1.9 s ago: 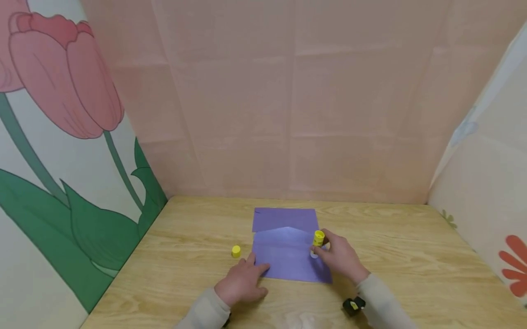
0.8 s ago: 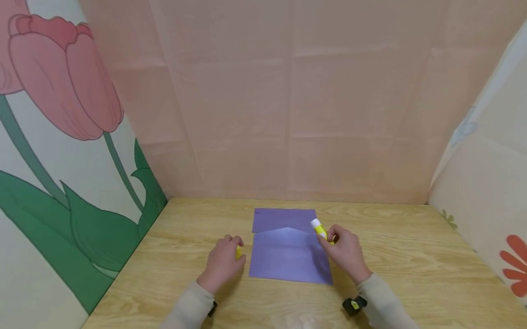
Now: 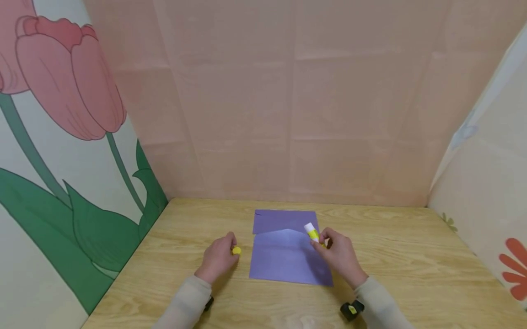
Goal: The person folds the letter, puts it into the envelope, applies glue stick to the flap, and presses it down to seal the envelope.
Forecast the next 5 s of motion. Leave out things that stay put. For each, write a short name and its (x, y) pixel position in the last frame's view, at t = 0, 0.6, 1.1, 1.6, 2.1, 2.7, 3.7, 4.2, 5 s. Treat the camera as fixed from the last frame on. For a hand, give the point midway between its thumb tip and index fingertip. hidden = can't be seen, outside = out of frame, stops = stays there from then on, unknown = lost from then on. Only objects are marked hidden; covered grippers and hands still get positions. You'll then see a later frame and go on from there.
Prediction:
yellow glue stick: (315, 237) (307, 243) (294, 250) (288, 254) (288, 257) (287, 259) (294, 258) (325, 248) (352, 246)
yellow glue stick cap: (236, 250) (251, 244) (264, 242) (270, 244) (273, 247) (274, 250) (284, 251) (322, 237) (355, 234)
left hand: (245, 252) (260, 244) (271, 242) (278, 243) (281, 246) (282, 250) (286, 253) (274, 254) (275, 252)
right hand: (326, 245) (315, 245) (302, 253) (295, 257) (294, 259) (292, 261) (302, 262) (333, 249) (362, 245)

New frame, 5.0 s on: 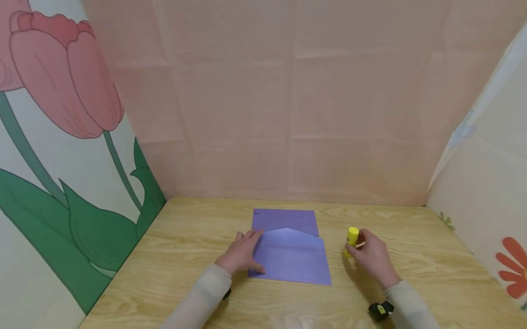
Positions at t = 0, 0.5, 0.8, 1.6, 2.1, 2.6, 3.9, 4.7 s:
left hand: (274, 251) (274, 251) (274, 250) (274, 255) (274, 261) (280, 263) (273, 266) (283, 270)
right hand: (361, 244) (366, 248) (355, 266) (333, 267) (315, 259) (303, 264) (320, 263) (310, 264)

